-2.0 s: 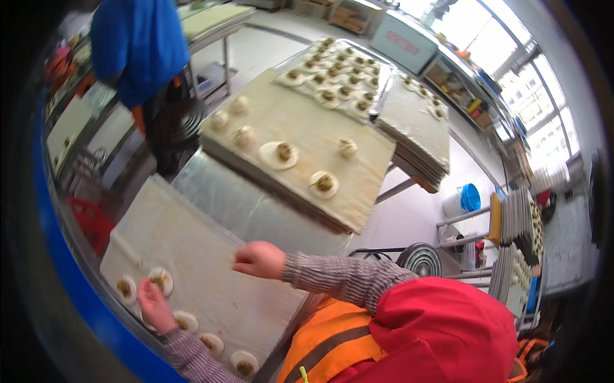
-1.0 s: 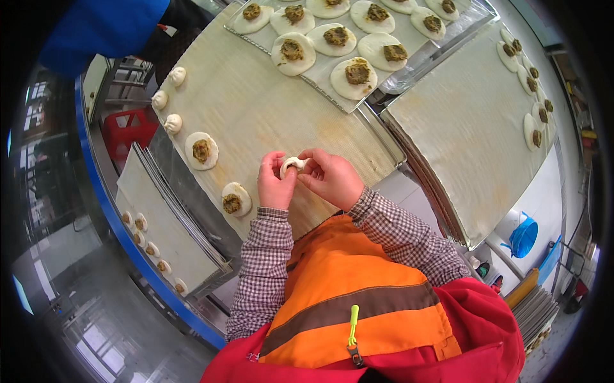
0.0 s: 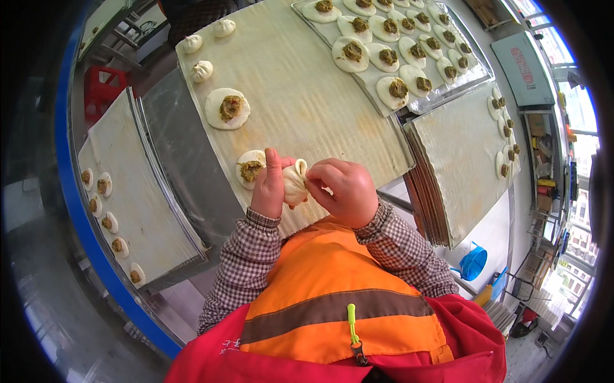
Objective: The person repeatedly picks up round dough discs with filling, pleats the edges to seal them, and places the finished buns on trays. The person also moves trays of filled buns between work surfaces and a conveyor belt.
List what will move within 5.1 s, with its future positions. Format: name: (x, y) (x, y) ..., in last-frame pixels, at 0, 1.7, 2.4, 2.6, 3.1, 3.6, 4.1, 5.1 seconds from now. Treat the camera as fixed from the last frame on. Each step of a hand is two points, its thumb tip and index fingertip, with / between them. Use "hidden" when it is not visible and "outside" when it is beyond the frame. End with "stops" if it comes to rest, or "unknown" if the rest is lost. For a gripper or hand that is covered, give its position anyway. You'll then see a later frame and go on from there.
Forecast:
pleated white bun: (295, 182) (305, 193) (233, 211) (226, 208) (223, 195) (226, 158) (258, 8) (259, 16)
left hand: (266, 149)/(304, 171) (281, 162)/(316, 178) (214, 202)/(246, 195) (207, 197)/(241, 192) (212, 161)/(253, 172) (201, 132)/(245, 121) (164, 193)/(192, 175) (299, 41)/(296, 61)
right hand: (310, 182)/(311, 172) (322, 205)/(314, 190) (268, 167)/(268, 160) (272, 163)/(274, 159) (254, 191)/(239, 183) (245, 187)/(227, 137) (256, 16)/(260, 7) (464, 85)/(461, 84)

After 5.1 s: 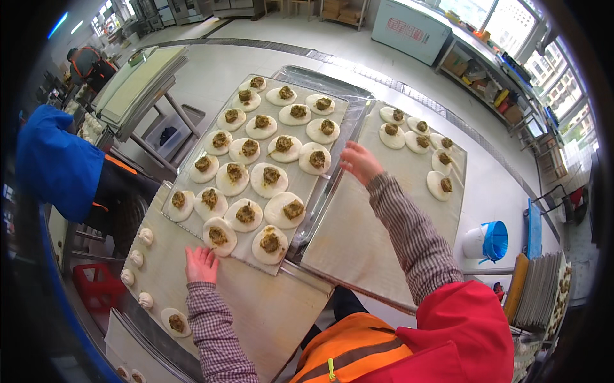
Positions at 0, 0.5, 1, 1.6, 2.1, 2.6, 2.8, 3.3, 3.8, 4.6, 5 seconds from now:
dough disc with filling: (393, 115) (393, 115) (393, 115) (393, 115) (386, 121) (380, 126) (383, 125) (381, 122) (389, 109) (247, 323) (247, 323)
dough disc with filling: (391, 135) (391, 135) (391, 135) (391, 135) (391, 135) (391, 135) (382, 152) (387, 153) (373, 159) (237, 356) (237, 356)
dough disc with filling: (418, 143) (418, 143) (418, 143) (418, 143) (418, 143) (418, 143) (418, 143) (418, 143) (418, 143) (418, 143) (407, 161)
dough disc with filling: (442, 161) (442, 161) (442, 161) (442, 161) (442, 161) (442, 161) (442, 161) (442, 161) (442, 161) (442, 161) (428, 181)
left hand: (183, 244)/(200, 247) (173, 241)/(194, 246) (170, 231)/(189, 233) (169, 223)/(187, 227) (167, 223)/(183, 226) (367, 145)/(356, 137) (376, 149)/(361, 138) (387, 149)/(374, 145) (378, 153)/(362, 143) (252, 319)/(245, 307) (402, 156)/(380, 146)
right hand: (343, 150)/(344, 144) (339, 128)/(334, 131) (342, 120)/(334, 120) (335, 123)/(338, 128) (344, 110)/(344, 115) (379, 127)/(384, 124) (378, 130)/(385, 127) (379, 118)/(375, 119) (395, 104)/(391, 103) (359, 231)/(358, 218) (429, 174)/(433, 180)

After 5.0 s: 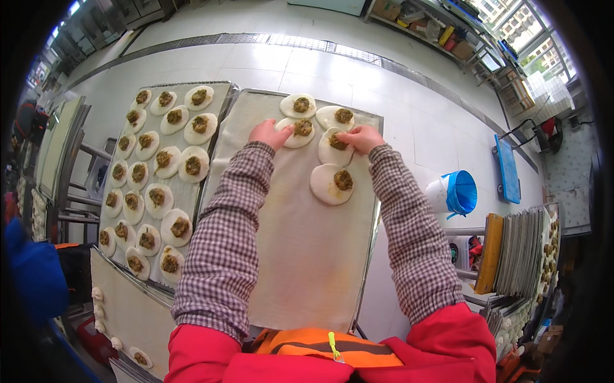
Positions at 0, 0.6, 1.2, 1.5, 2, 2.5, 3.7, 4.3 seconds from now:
dough disc with filling: (296, 131) (299, 133) (212, 213) (160, 353) (216, 357) hidden (207, 365) (207, 365)
dough disc with filling: (337, 118) (337, 118) (337, 118) (337, 118) (337, 118) (337, 118) (336, 118) (378, 93)
dough disc with filling: (336, 146) (337, 150) (360, 129) (224, 264) (203, 336) hidden (207, 336) (207, 336)
dough disc with filling: (332, 183) (332, 183) (332, 183) (332, 183) (332, 183) (334, 177) (305, 198) (313, 192)
left hand: (294, 126)/(270, 122) (304, 133)/(281, 120) (211, 200)/(210, 177) (154, 349)/(149, 341) (219, 358)/(210, 347) (316, 186)/(303, 169) (303, 188)/(304, 184) (310, 168)/(312, 165)
right hand: (336, 137)/(347, 141) (335, 154)/(335, 141) (373, 125)/(363, 121) (237, 258)/(223, 244) (217, 333)/(204, 319) (357, 176)/(355, 169) (337, 114)/(349, 122) (385, 87)/(383, 86)

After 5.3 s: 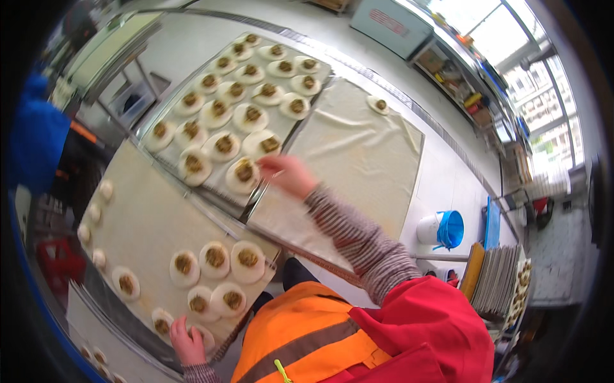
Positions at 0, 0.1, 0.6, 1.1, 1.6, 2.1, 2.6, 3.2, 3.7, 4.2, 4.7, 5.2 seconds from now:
cloth-lined tray of filled dough discs: (235, 110) (235, 110) (235, 110) (235, 110) (235, 110) (235, 110) (241, 115) (244, 123) (250, 118) (341, 165) (356, 159) (356, 159)
dough disc with filling: (379, 104) (379, 104) (377, 106) (374, 109) (386, 102) (172, 226) (169, 215) (169, 215) (169, 215) (169, 215) (169, 215) (190, 220)
left hand: (193, 326)/(186, 318) (199, 306)/(195, 297) (373, 106)/(359, 97) (372, 112)/(360, 100) (388, 101)/(379, 96) (164, 232)/(159, 217) (143, 148)/(138, 143) (145, 130)/(147, 144) (144, 139)/(150, 152) (240, 160)/(242, 176) (149, 212)/(149, 224) (192, 220)/(176, 218)
right hand: (261, 176)/(260, 162) (342, 123)/(342, 120) (389, 124)/(390, 116) (389, 124)/(390, 116) (392, 124)/(392, 117) (353, 129)/(342, 126) (308, 131)/(303, 137) (306, 126)/(300, 128) (320, 127)/(310, 127) (416, 192)/(404, 193) (429, 183)/(426, 179) (194, 205)/(194, 198)

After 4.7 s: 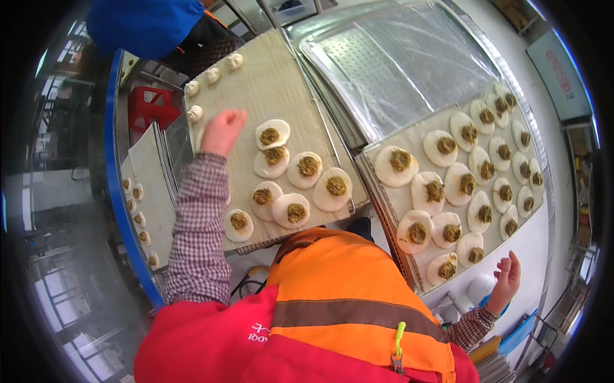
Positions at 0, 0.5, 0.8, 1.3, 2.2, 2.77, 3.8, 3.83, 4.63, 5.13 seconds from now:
dough disc with filling: (272, 134) (288, 134) (285, 135) (234, 155) (183, 219) (189, 221) (197, 212) stops
left hand: (246, 111)/(243, 121) (289, 135)/(276, 125) (287, 139)/(282, 125) (244, 147)/(248, 136) (182, 217)/(188, 207) (188, 221)/(195, 214) (196, 212)/(202, 203) (196, 211)/(202, 203) (203, 214)/(210, 207) (194, 211)/(201, 205)
right hand: (509, 258)/(509, 252) (297, 124)/(301, 117) (294, 123)/(298, 122) (239, 137)/(241, 131) (183, 214)/(187, 210) (187, 217)/(189, 213) (204, 218)/(207, 212) (201, 216)/(204, 211) stops

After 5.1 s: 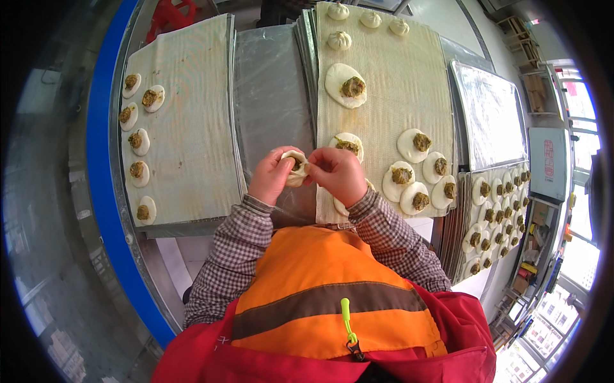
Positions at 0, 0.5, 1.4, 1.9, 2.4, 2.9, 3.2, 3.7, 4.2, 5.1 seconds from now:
dough disc with filling: (295, 167) (292, 165) (288, 180) (290, 175) (298, 177) (313, 181) (319, 148) (322, 125) (351, 119) (427, 35)
left hand: (290, 157)/(300, 151) (275, 146)/(295, 149) (273, 154)/(298, 165) (281, 164)/(299, 164) (283, 150)/(306, 153) (309, 140)/(332, 167) (303, 114)/(323, 131) (307, 95)/(330, 114) (330, 82)/(357, 107) (267, 139)/(280, 140)
right hand: (309, 167)/(310, 163) (307, 166)/(308, 160) (305, 181)/(305, 170) (309, 181)/(309, 175) (313, 184)/(314, 172) (326, 191)/(326, 180) (343, 137)/(343, 128) (356, 82)/(355, 77) (363, 127)/(364, 110) (424, 41)/(429, 32)

